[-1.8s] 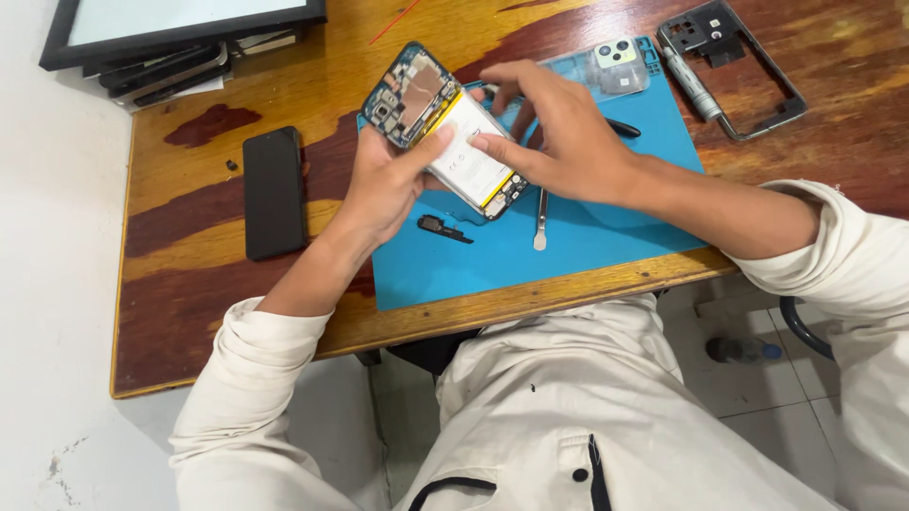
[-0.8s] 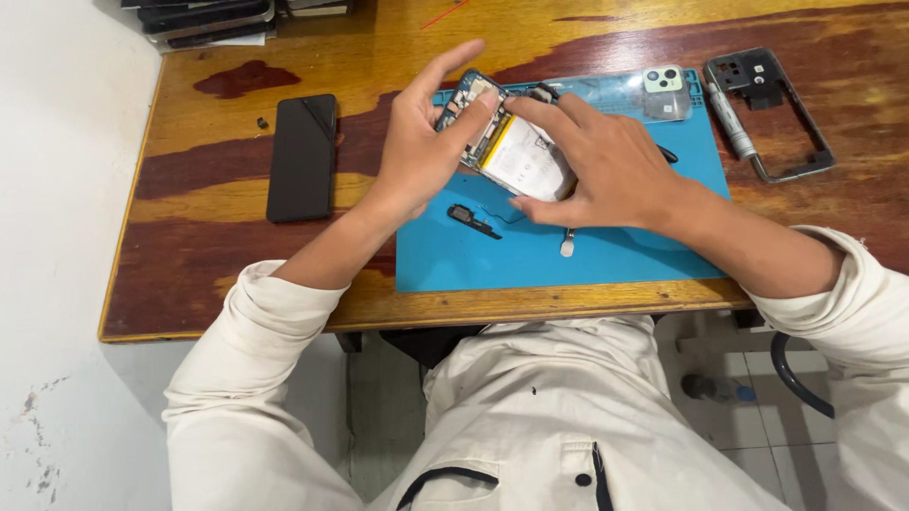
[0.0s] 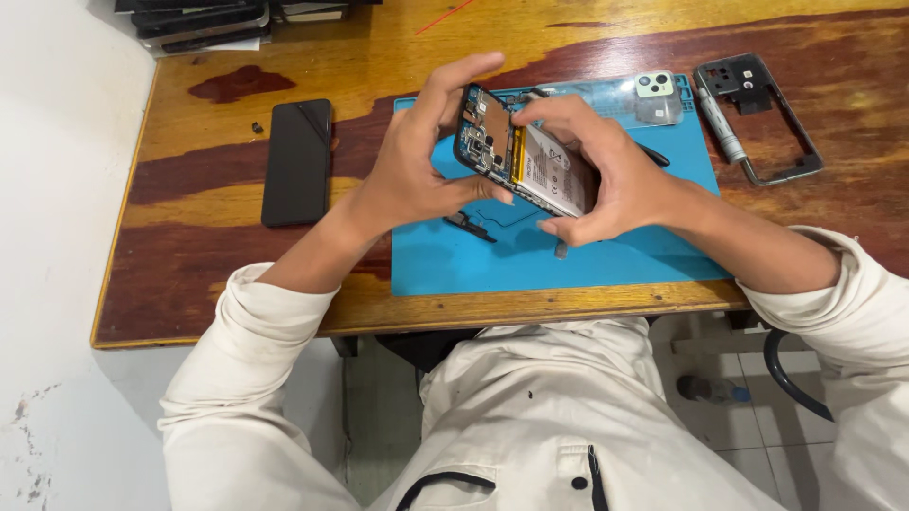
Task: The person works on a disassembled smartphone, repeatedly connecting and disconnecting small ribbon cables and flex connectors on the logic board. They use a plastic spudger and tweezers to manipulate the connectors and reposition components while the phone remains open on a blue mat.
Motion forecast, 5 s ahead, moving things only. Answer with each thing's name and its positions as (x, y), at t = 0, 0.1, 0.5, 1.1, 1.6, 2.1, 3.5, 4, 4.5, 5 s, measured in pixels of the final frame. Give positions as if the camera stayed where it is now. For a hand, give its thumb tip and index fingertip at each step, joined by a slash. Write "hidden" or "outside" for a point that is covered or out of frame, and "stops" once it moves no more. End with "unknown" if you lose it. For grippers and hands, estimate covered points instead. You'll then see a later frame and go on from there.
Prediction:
opened smartphone with white battery: (525, 159) (525, 160) (519, 160) (514, 156) (529, 87) (407, 84) (487, 157) (492, 164) (491, 164) (498, 170)
thin black antenna cable: (503, 226) (503, 226) (503, 226) (503, 226) (503, 226) (503, 226) hidden hidden hidden (605, 209)
left hand: (518, 209)/(490, 67) (516, 210)/(488, 75) (516, 204)/(488, 68) (483, 151)/(493, 141) (488, 151)/(465, 54) (393, 41)/(404, 44) (479, 106)/(486, 104) (489, 118)/(493, 107) (491, 120)/(472, 70) (504, 130)/(497, 84)
right hand: (550, 226)/(521, 122) (549, 222)/(519, 122) (546, 220)/(515, 127) (551, 211)/(532, 97) (524, 160)/(570, 31) (521, 189)/(520, 172) (542, 122)/(528, 96) (548, 110)/(532, 95) (548, 107)/(548, 107) (538, 114)/(539, 112)

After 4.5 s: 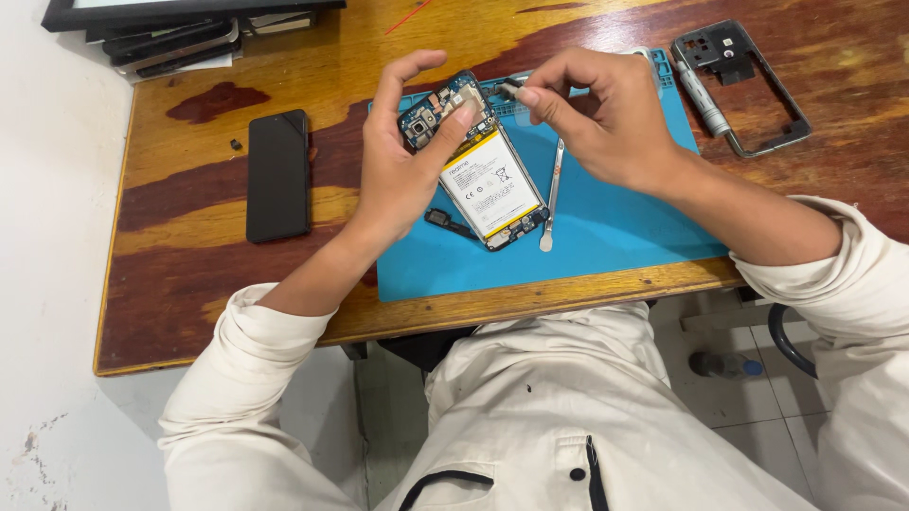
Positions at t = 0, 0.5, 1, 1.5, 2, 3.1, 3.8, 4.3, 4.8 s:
thin black antenna cable: hidden (586, 198) (586, 201) (586, 205) hidden hidden (567, 210) stops
left hand: (468, 116)/(444, 66) (481, 125)/(469, 79) (481, 119)/(480, 80) (483, 120)/(484, 83) (481, 119)/(485, 87) (464, 109)/(466, 83) (473, 123)/(474, 92) stops
right hand: (526, 97)/(527, 97) (515, 105)/(516, 103) (510, 109)/(511, 106) (509, 111)/(512, 110) (519, 97)/(512, 107) (508, 132)/(502, 118) (498, 119)/(497, 106) stops

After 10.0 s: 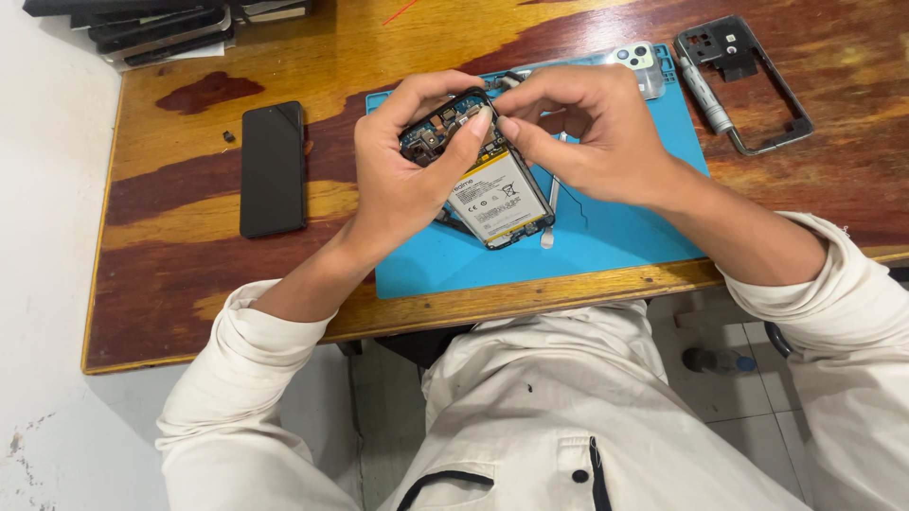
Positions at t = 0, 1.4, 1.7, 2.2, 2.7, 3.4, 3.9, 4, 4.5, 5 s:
thin black antenna cable: (575, 199) (553, 201) (559, 204) hidden hidden (539, 212) (542, 215) (543, 214) (546, 220) hidden
left hand: (483, 123)/(476, 85) (487, 125)/(477, 85) (488, 123)/(478, 86) (482, 128)/(479, 84) (487, 126)/(478, 84) (490, 129)/(483, 77) (493, 133)/(484, 98) (493, 134)/(484, 99) (493, 130)/(494, 93) (465, 102)/(458, 72)
right hand: (511, 127)/(497, 111) (512, 128)/(501, 112) (512, 128)/(501, 114) (510, 132)/(504, 118) (509, 134)/(499, 114) (521, 125)/(512, 114) (514, 127)/(508, 112) (519, 118)/(511, 116) (519, 121)/(521, 133) (496, 170)/(486, 111)

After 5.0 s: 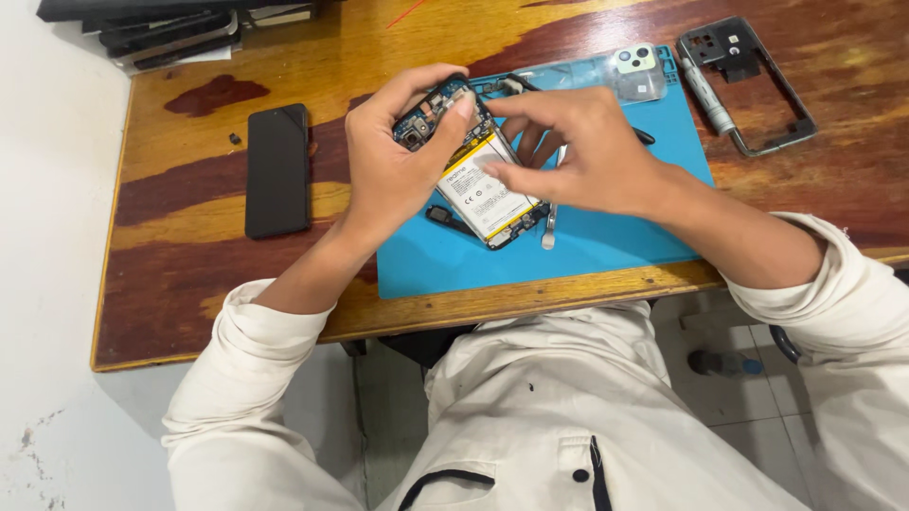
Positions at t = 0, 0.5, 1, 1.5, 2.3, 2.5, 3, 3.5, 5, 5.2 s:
left hand: (467, 104)/(461, 74) (469, 111)/(459, 78) (471, 115)/(459, 79) (468, 112)/(459, 75) (478, 126)/(459, 76) (480, 129)/(459, 80) (461, 100)/(461, 73) (474, 114)/(461, 77) (492, 126)/(466, 91) (492, 120)/(464, 95)
right hand: (499, 171)/(489, 112) (504, 137)/(497, 128) (509, 138)/(508, 135) (507, 135)/(503, 131) (509, 143)/(519, 149) (504, 152)/(517, 160) (517, 143)/(520, 147) (519, 148)/(520, 149) (519, 139)/(524, 142) (519, 140)/(523, 146)

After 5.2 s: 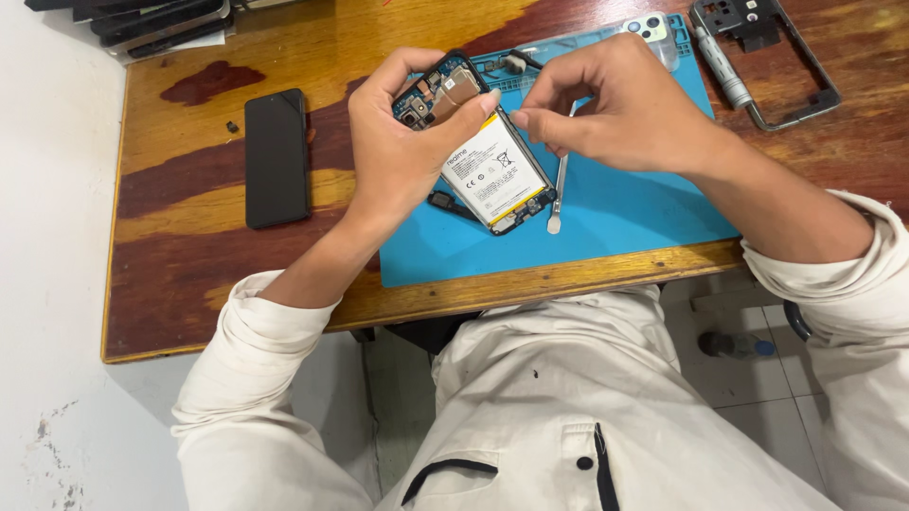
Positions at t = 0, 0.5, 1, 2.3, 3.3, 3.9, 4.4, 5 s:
thin black antenna cable: (577, 172) (574, 172) hidden (552, 168) hidden (570, 175) (575, 182) hidden
left hand: (494, 101)/(464, 76) (495, 103)/(462, 78) (492, 101)/(463, 79) (483, 100)/(457, 80) (489, 103)/(456, 80) (494, 106)/(462, 83) (493, 110)/(448, 79) (495, 113)/(438, 75)
right hand: (523, 121)/(528, 127) (521, 134)/(530, 135) (514, 133)/(519, 127) (528, 136)/(515, 126) (514, 126)/(509, 112) (519, 120)/(515, 118) (517, 133)/(520, 131) (515, 134)/(522, 131)

